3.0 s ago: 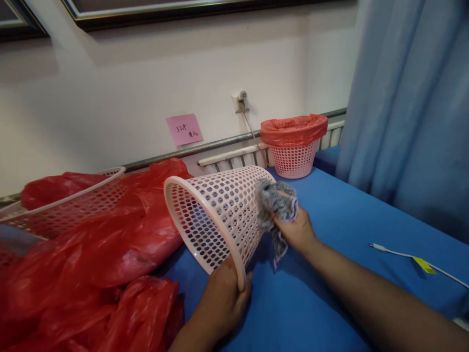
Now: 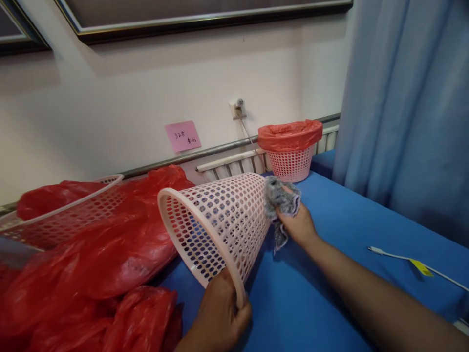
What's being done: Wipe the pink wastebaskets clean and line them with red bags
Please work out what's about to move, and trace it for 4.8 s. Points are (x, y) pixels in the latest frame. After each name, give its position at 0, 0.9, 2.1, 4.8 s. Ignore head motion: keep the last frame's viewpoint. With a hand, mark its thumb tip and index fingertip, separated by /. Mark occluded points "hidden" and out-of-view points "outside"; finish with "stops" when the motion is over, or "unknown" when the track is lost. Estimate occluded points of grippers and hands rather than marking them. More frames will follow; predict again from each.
pink perforated wastebasket: (218, 223) (226, 214) (222, 217) (236, 209)
gray cleaning cloth: (281, 203) (254, 260) (264, 225) (270, 242)
left hand: (248, 302)/(260, 269) (248, 298)/(266, 264) (243, 282)/(235, 256) (255, 295)/(267, 268)
right hand: (275, 210)/(275, 191) (259, 283)/(251, 237) (271, 228)/(265, 205) (255, 276)/(246, 248)

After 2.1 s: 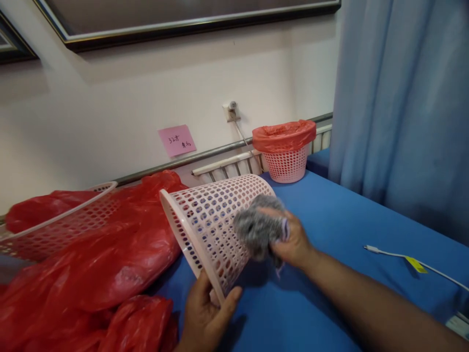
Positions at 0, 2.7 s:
pink perforated wastebasket: (217, 223) (232, 213)
gray cleaning cloth: (259, 229) (264, 247)
left hand: (238, 289)/(230, 262) (252, 300)/(264, 273)
right hand: (266, 232)/(259, 209) (250, 283)/(240, 255)

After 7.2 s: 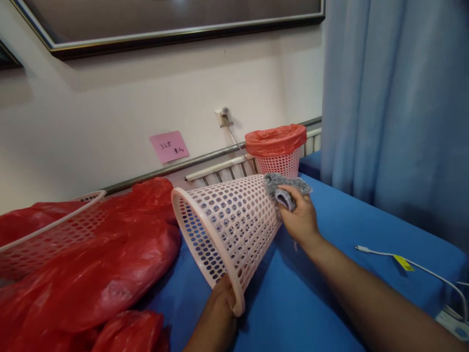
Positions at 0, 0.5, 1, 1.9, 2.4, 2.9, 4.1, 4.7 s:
pink perforated wastebasket: (230, 229) (225, 230) (210, 224) (204, 232) (202, 236) (194, 247) (181, 248) (181, 248)
gray cleaning cloth: (284, 191) (277, 198) (240, 261) (274, 201) (264, 209) (273, 205) (265, 207) (266, 211)
left hand: (244, 278)/(254, 260) (241, 287)/(253, 269) (204, 305)/(214, 257) unknown
right hand: (279, 205)/(276, 190) (274, 222)/(267, 204) (243, 301)/(226, 287) (270, 227)/(263, 208) (265, 232)/(255, 217) (281, 221)/(268, 211) (269, 229)/(257, 215) (265, 214)/(259, 201)

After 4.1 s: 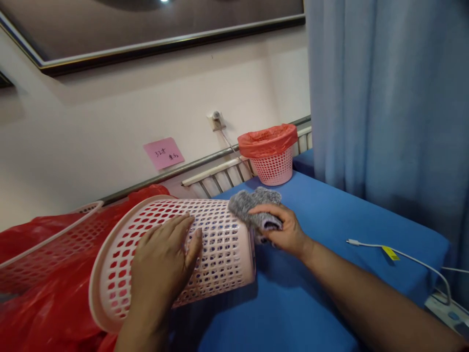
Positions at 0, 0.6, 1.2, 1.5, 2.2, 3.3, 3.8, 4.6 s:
pink perforated wastebasket: (176, 254) (176, 255) (176, 255) (175, 254) (179, 242) (175, 245) stops
gray cleaning cloth: (256, 209) (260, 212) (265, 284) (271, 211) (262, 217) (254, 218) (255, 226) (265, 262)
left hand: (199, 231)/(193, 219) (198, 231)/(192, 219) (197, 231)/(192, 221) (197, 231)/(192, 218) (224, 237)/(221, 218) (222, 237)/(218, 218) stops
right hand: (261, 231)/(248, 217) (259, 215)/(253, 203) (279, 307)/(261, 302) (272, 229)/(262, 216) (258, 223)/(250, 210) (254, 230)/(245, 213) (254, 238)/(244, 225) (269, 262)/(254, 257)

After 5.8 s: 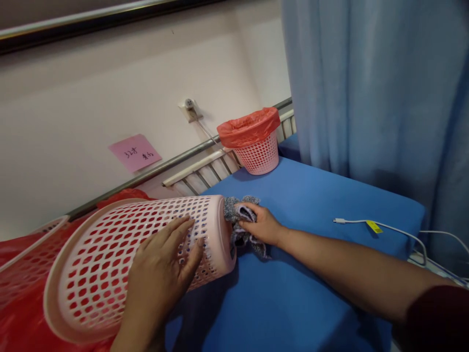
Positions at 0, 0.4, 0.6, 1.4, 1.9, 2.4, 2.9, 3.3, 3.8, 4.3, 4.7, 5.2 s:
gray cleaning cloth: (244, 223) (249, 230) (243, 237) (245, 235) (244, 233) (242, 243) (243, 230) (242, 231) (250, 258) (252, 264) (235, 243) (234, 204)
right hand: (240, 228)/(231, 213) (243, 230)/(235, 219) (240, 237)/(231, 224) (243, 236)/(233, 225) (243, 236)/(232, 226) (237, 234)/(230, 223) (238, 224)/(232, 218) (241, 239)/(235, 234) (238, 253)/(232, 249) (246, 262)/(237, 255) (233, 239)/(224, 230) (233, 216)/(226, 203)

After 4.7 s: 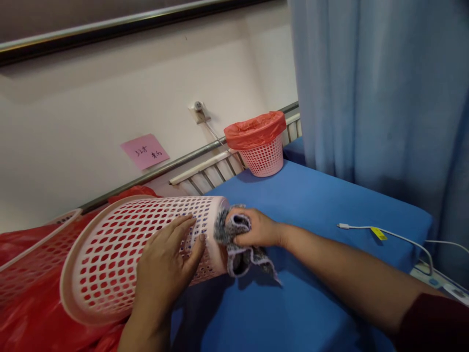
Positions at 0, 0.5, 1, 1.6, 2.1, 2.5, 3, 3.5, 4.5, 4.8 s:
gray cleaning cloth: (239, 242) (239, 204) (240, 214) (242, 215) (253, 250) (249, 249) (242, 246) (250, 266) (230, 204) (231, 272)
left hand: (201, 235)/(196, 221) (201, 235)/(196, 221) (201, 234)/(195, 220) (201, 233)/(195, 220) (202, 234)/(196, 220) (201, 234)/(195, 220) (201, 234)/(196, 221) (201, 234)/(196, 221) (190, 239)/(196, 223) (184, 245)/(196, 225)
right hand: (237, 238)/(228, 229) (238, 215)/(232, 202) (238, 219)/(236, 206) (239, 219)/(235, 208) (243, 243)/(241, 238) (239, 249)/(236, 241) (236, 252)/(230, 237) (245, 266)/(235, 257) (229, 216)/(220, 197) (247, 303)/(226, 294)

